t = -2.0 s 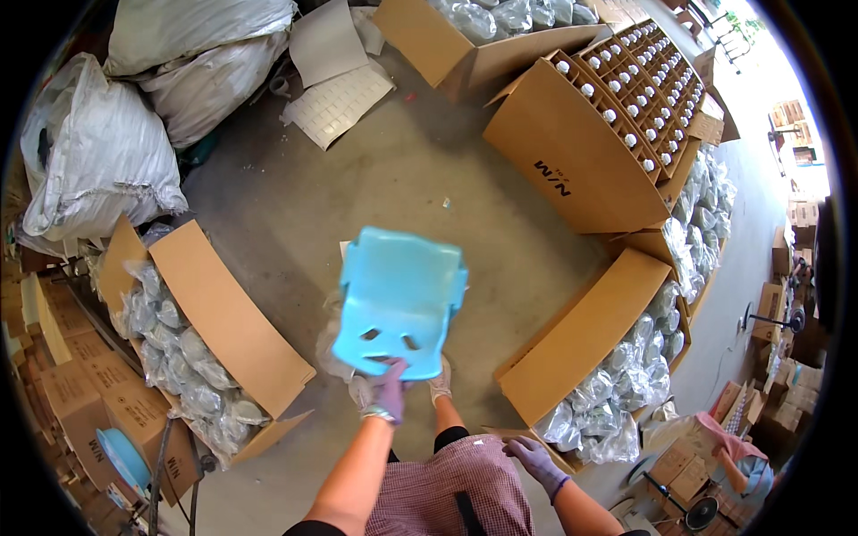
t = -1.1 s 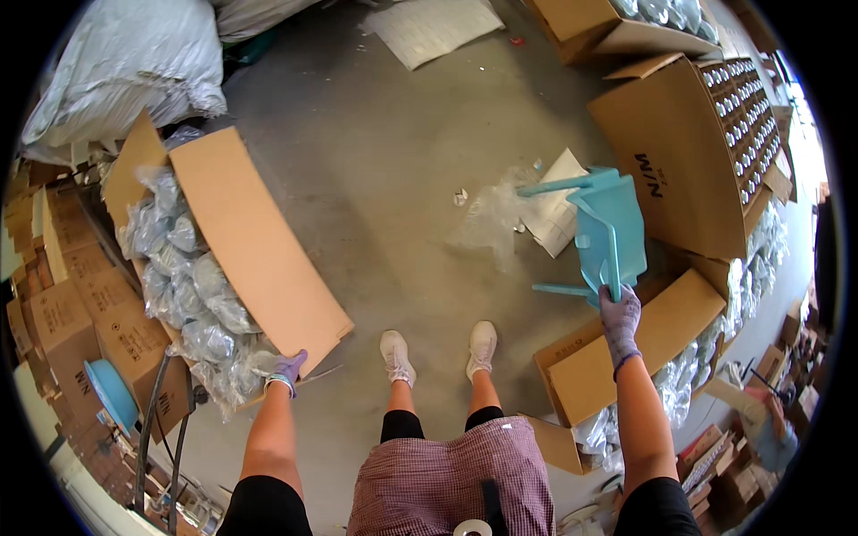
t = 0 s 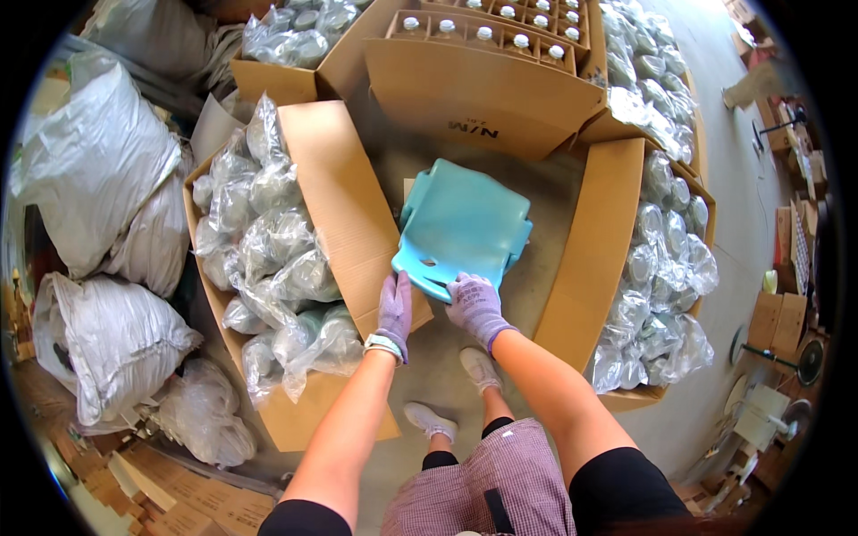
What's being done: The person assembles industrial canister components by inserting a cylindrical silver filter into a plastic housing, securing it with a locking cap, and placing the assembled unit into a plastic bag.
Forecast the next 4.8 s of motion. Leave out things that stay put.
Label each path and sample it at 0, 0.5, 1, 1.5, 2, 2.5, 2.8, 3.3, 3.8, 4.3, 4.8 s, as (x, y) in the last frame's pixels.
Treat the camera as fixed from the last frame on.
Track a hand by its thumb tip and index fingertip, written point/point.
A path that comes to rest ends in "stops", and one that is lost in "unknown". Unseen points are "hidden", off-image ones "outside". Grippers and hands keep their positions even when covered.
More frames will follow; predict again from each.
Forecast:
small blue plastic chair: (463, 230) (410, 290) (406, 290) (410, 266) (405, 296) (387, 270) hidden hidden hidden hidden hidden
left hand: (409, 279)/(400, 271) (357, 361)/(347, 335) (341, 338)/(335, 331) (358, 327)/(328, 311) (359, 360)/(334, 357) (352, 296)/(338, 308) (366, 106)/(348, 106) (371, 93)/(380, 84) (380, 91)/(384, 66) (379, 86)/(382, 60) (408, 48)/(402, 37)
right hand: (450, 304)/(454, 296) (419, 361)/(421, 358) (392, 375)/(397, 352) (535, 84)/(554, 69) (493, 172)/(499, 178) (560, 185)/(560, 197) (565, 164)/(566, 166) (562, 129)/(564, 132) (566, 157)/(567, 155) (566, 136)/(572, 141) (585, 133)/(596, 133)

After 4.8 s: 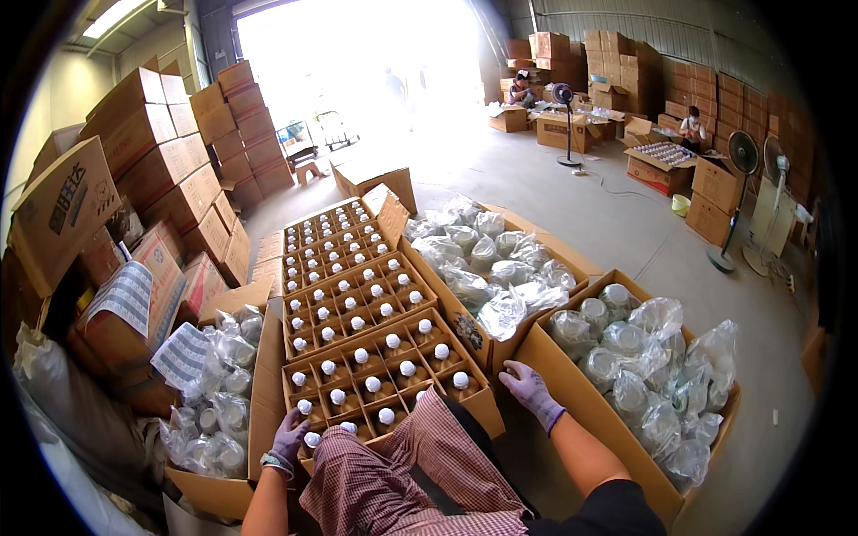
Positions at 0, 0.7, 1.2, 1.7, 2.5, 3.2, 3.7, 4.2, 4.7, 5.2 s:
cardboard box of bagged housings: (630, 382) (630, 382) (630, 382) (630, 382) (630, 382) (630, 382) (630, 382) (620, 384) (595, 414) (589, 399)
clear plastic bag: hidden hidden hidden hidden hidden hidden hidden (676, 465) (676, 465) (616, 533)
left hand: (304, 426)/(293, 413) outside outside/(306, 535) unknown
right hand: (492, 379)/(499, 365) (470, 465)/(472, 461) (525, 474)/(522, 464) outside/(690, 503) outside unknown

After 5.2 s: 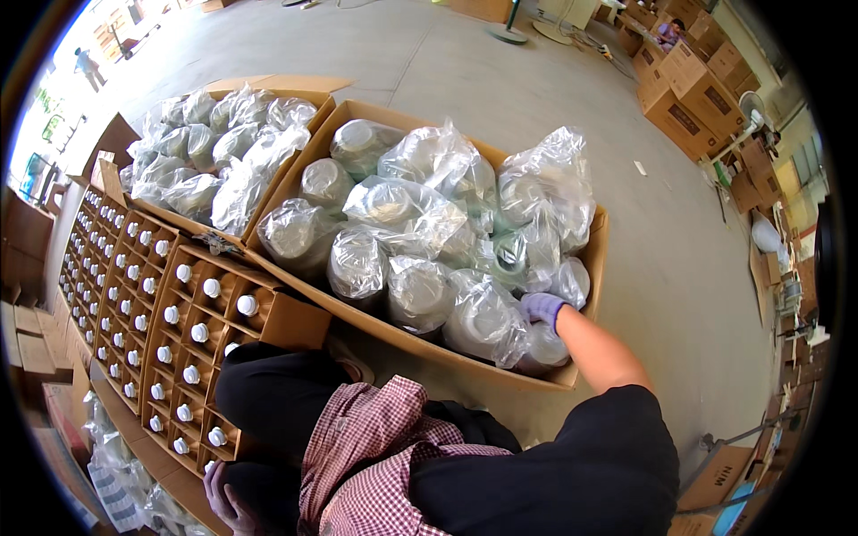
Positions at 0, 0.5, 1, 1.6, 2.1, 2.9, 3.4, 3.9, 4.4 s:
pink cylindrical plastic housing: (543, 346) (558, 330) (377, 325) (226, 511) (218, 461) (235, 489) stops
gray threaded locking cap: hidden hidden (228, 232) (165, 502) (158, 441) (160, 489) (150, 504) (116, 484) (126, 451)
clear plastic bag: (543, 346) (558, 329) (373, 286) (182, 529) (274, 498) (250, 503) stops
left hand: (235, 485)/(223, 467) (234, 484)/(227, 466) (245, 449)/(224, 411) (267, 513)/(197, 516) (305, 504)/(261, 495) outside outside/(130, 516) unknown
right hand: (512, 319)/(516, 315) (536, 308)/(537, 301) (555, 301)/(466, 158) (242, 528)/(163, 463) (289, 465)/(245, 440) (138, 396)/(131, 375) (153, 488)/(116, 454) (166, 314)/(158, 293) (222, 247)/(223, 241)

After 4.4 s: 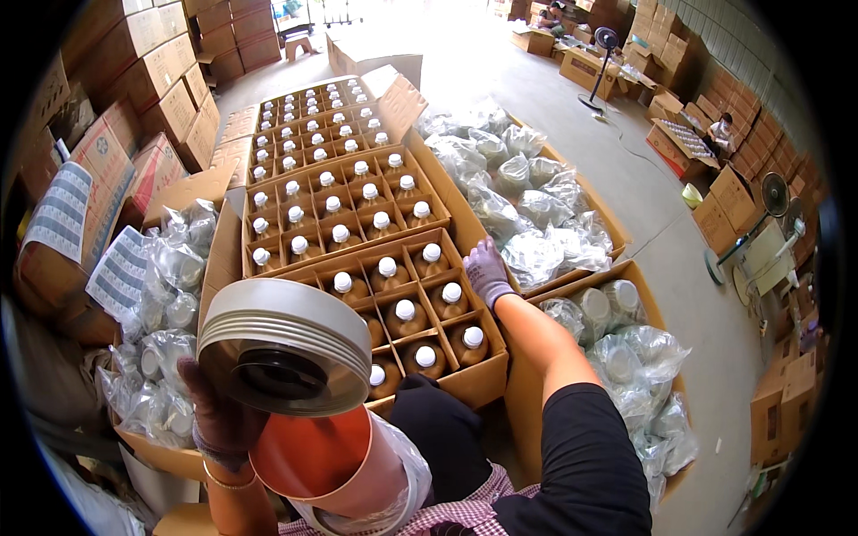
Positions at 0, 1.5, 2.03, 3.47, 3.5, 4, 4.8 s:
gray threaded locking cap: (284, 346) (309, 347) stops
left hand: (174, 360)/(237, 320) (189, 365)/(255, 326) (189, 365)/(254, 324) (183, 356)/(241, 329) stops
right hand: (470, 264)/(472, 260) (484, 269)/(487, 266) (485, 276)/(488, 274) (501, 255)/(504, 252) (501, 256)/(504, 252) (491, 263)/(497, 257) (488, 275)/(492, 266)

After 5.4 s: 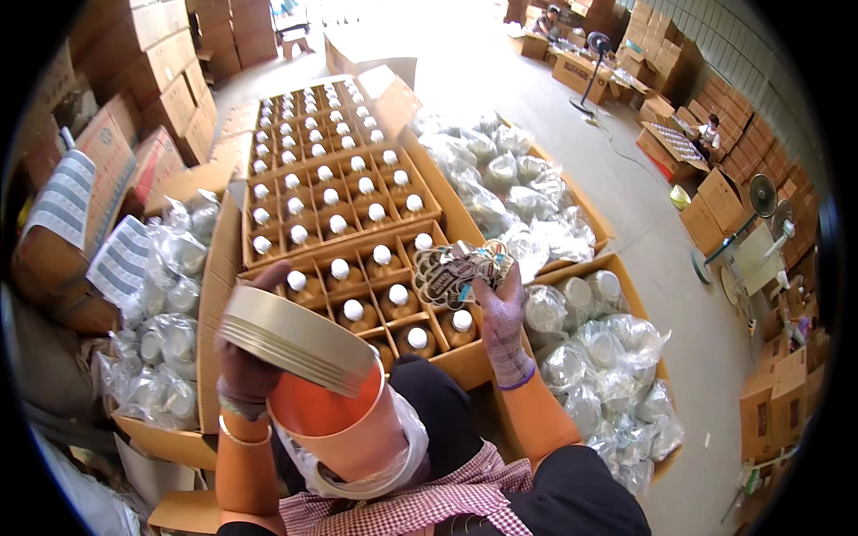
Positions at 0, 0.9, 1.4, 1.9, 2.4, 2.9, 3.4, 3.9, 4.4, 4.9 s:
pink cylindrical plastic housing: (343, 422) (354, 423) (342, 429) (344, 405) (350, 414) (335, 418) (344, 474) (344, 469) (351, 474) (348, 499)
gray threaded locking cap: (298, 338) (192, 355) (153, 483) (183, 417) (226, 425) (165, 379) (140, 438) (242, 500) (279, 475) (214, 320)
bunch of metal keys and rings: (459, 272) (133, 328) hidden hidden hidden hidden hidden hidden hidden hidden
silver cylindrical filter with white tip: (460, 327) (460, 327) (460, 327) (460, 327) (461, 332) (484, 286) (220, 355) (317, 450) (319, 423) outside
left hand: (250, 307)/(273, 271) (160, 382)/(162, 351) (145, 497)/(151, 473) (170, 405)/(189, 390) (269, 381)/(281, 400) (214, 345)/(210, 338) (203, 354)/(181, 311) (278, 474)/(306, 432) (288, 444)/(311, 416) (164, 387)/(177, 329)
right hand: (473, 280)/(487, 251) (380, 418)/(364, 376) (388, 425)/(366, 364) (341, 395)/(367, 378) (450, 314)/(453, 301) (476, 245)/(500, 229) (358, 423)/(348, 296) (346, 390)/(306, 347) (333, 417)/(329, 381) (315, 307)/(330, 241)

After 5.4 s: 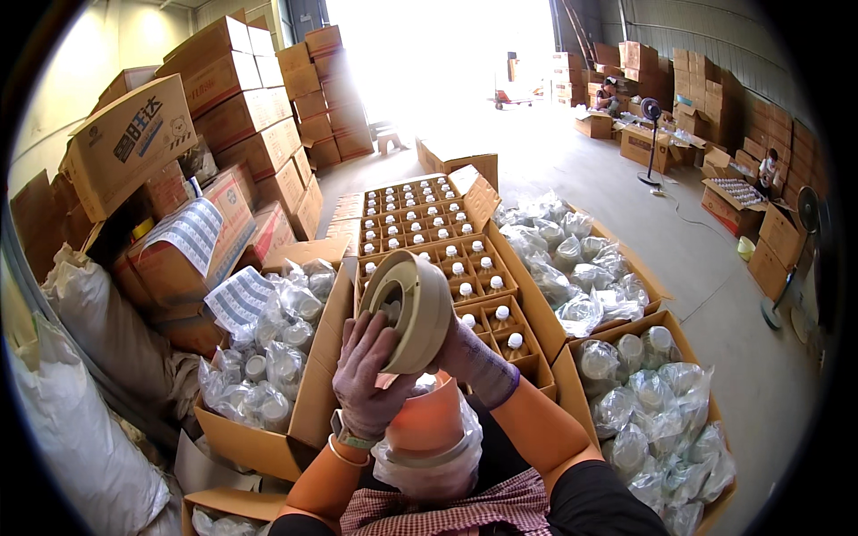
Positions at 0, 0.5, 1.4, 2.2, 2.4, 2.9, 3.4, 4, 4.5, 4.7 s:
pink cylindrical plastic housing: (426, 418) (426, 418) (410, 419) (406, 414) (411, 417) (435, 399) (425, 398) (427, 401) (445, 409) (439, 455)
gray threaded locking cap: (405, 311) (379, 320) (399, 372) (396, 372) (400, 374) (425, 362) (419, 362) (417, 368) (448, 373) (461, 460)
clear plastic bag: (429, 469) (429, 469) (429, 469) (429, 469) (429, 469) (429, 469) (429, 469) (429, 469) (429, 469) (394, 452)
left hand: (409, 351)/(389, 328) (378, 378)/(361, 328) (382, 410)/(379, 378) (367, 369)/(382, 352) (353, 338)/(368, 331) (418, 375)/(406, 380) (403, 359)/(389, 369) (386, 351)/(388, 371) (424, 371)/(424, 382) (433, 389)/(455, 393)
right hand: (395, 332)/(400, 296) (429, 288)/(423, 294) (412, 393)/(415, 365) (424, 373)/(416, 366) (402, 394)/(407, 353) (443, 366)/(447, 353) (428, 385)/(444, 373) (427, 373)/(446, 377) (467, 370)/(479, 380) (487, 469)/(473, 452)

